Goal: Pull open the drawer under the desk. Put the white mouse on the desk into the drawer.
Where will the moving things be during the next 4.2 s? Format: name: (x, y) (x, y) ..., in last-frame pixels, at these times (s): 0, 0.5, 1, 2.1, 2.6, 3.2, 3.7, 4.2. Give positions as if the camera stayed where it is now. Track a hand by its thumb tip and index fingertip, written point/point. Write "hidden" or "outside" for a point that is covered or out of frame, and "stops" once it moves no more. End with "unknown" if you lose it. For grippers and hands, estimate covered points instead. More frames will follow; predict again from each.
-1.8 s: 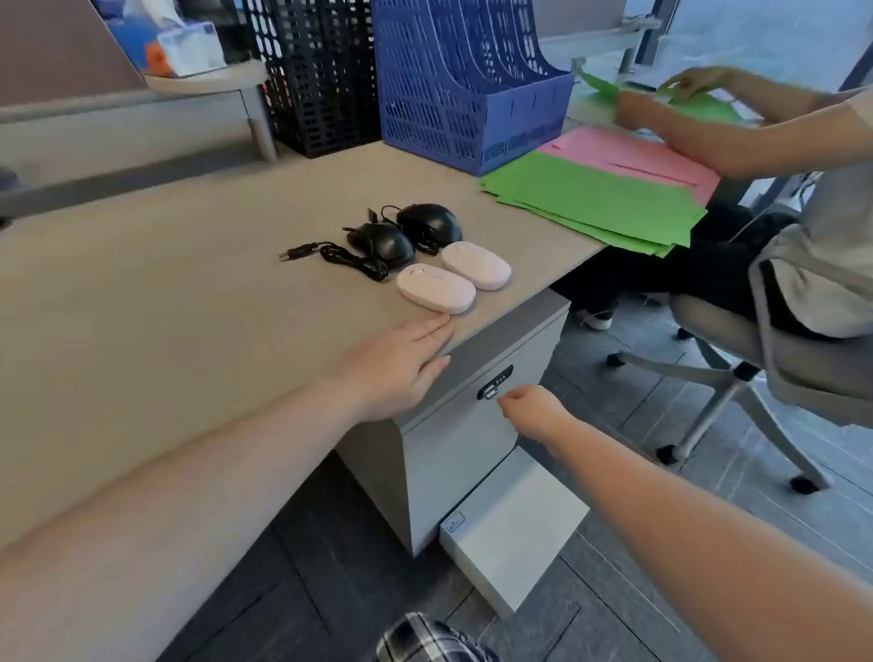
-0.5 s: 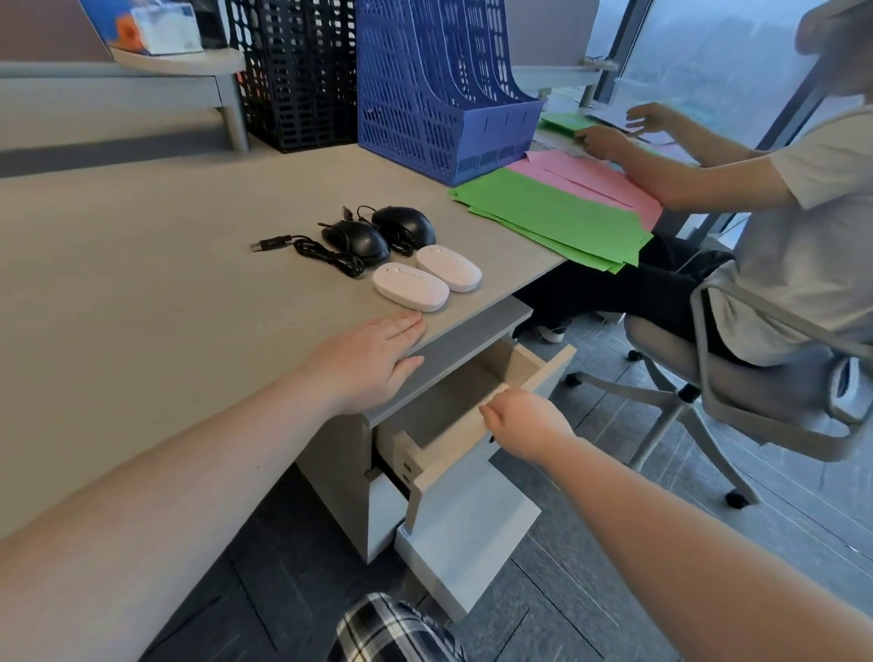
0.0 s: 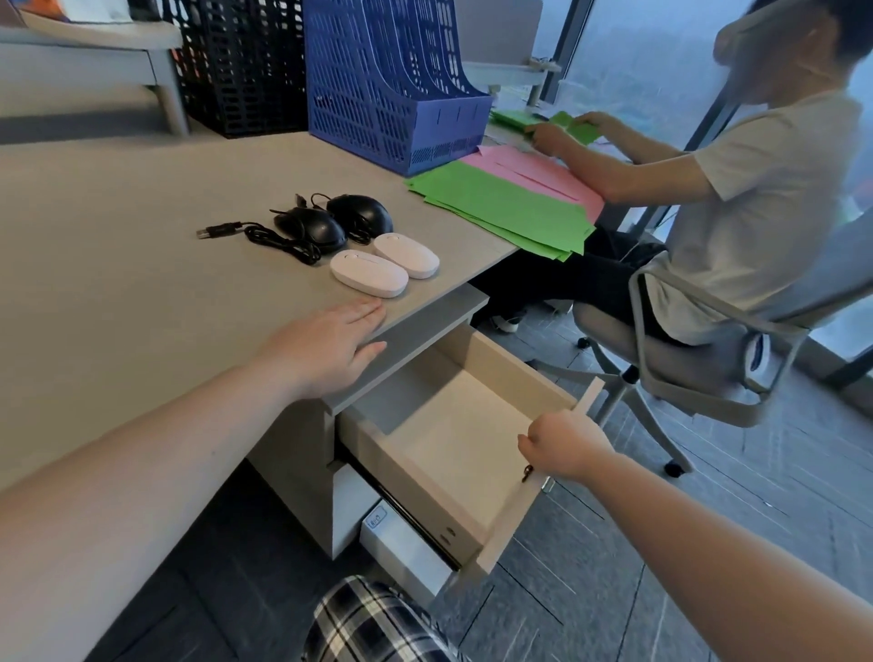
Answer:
white wireless mouse: (368, 273) (368, 273) (374, 269) hidden (442, 417) (431, 420) stops
white wireless mouse: (406, 254) (406, 254) (406, 247) (493, 329) (466, 386) (447, 392) stops
left hand: (385, 337)/(386, 298) (382, 305)/(374, 290) (399, 280)/(344, 236) (472, 356)/(453, 292) (450, 430)/(420, 387) (449, 444)/(416, 401) (444, 395)/(435, 390) (370, 259)/(347, 231)
right hand: (524, 430)/(554, 457) (485, 390)/(510, 414) (412, 252)/(418, 234) (478, 330)/(490, 316) (455, 394)/(466, 375) (432, 400)/(448, 390) (457, 352)/(461, 366) (402, 250)/(406, 239)

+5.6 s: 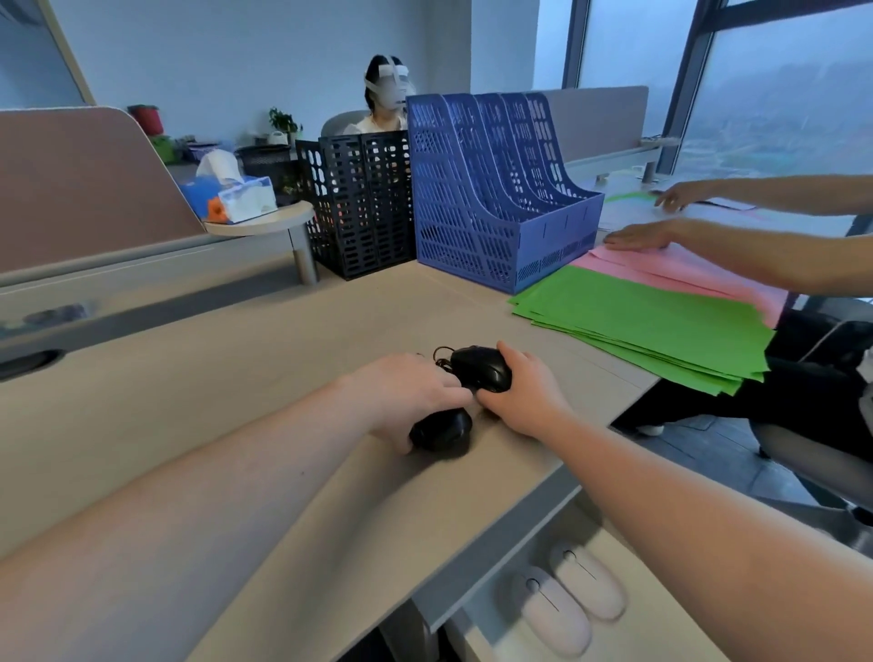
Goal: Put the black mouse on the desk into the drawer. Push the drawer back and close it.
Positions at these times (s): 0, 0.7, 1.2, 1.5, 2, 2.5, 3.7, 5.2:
light wooden drawer with lock: (600, 607) (600, 607) (600, 607) (600, 607) (600, 607) (600, 607) (592, 646) (522, 581)
black wired mouse: (439, 429) outside outside outside outside outside outside hidden
black wired mouse: (480, 369) (722, 545) (697, 635) (676, 644) (659, 648) (654, 649) (647, 642) hidden
left hand: (405, 445)/(445, 406) outside/(690, 624) outside outside outside outside (555, 471)/(524, 415) (549, 438)/(526, 393)
right hand: (477, 389)/(496, 346) (729, 589)/(730, 517) outside/(705, 616) outside/(687, 625) outside/(639, 609) outside/(650, 629) (742, 652)/(794, 621) (584, 539)/(587, 491)

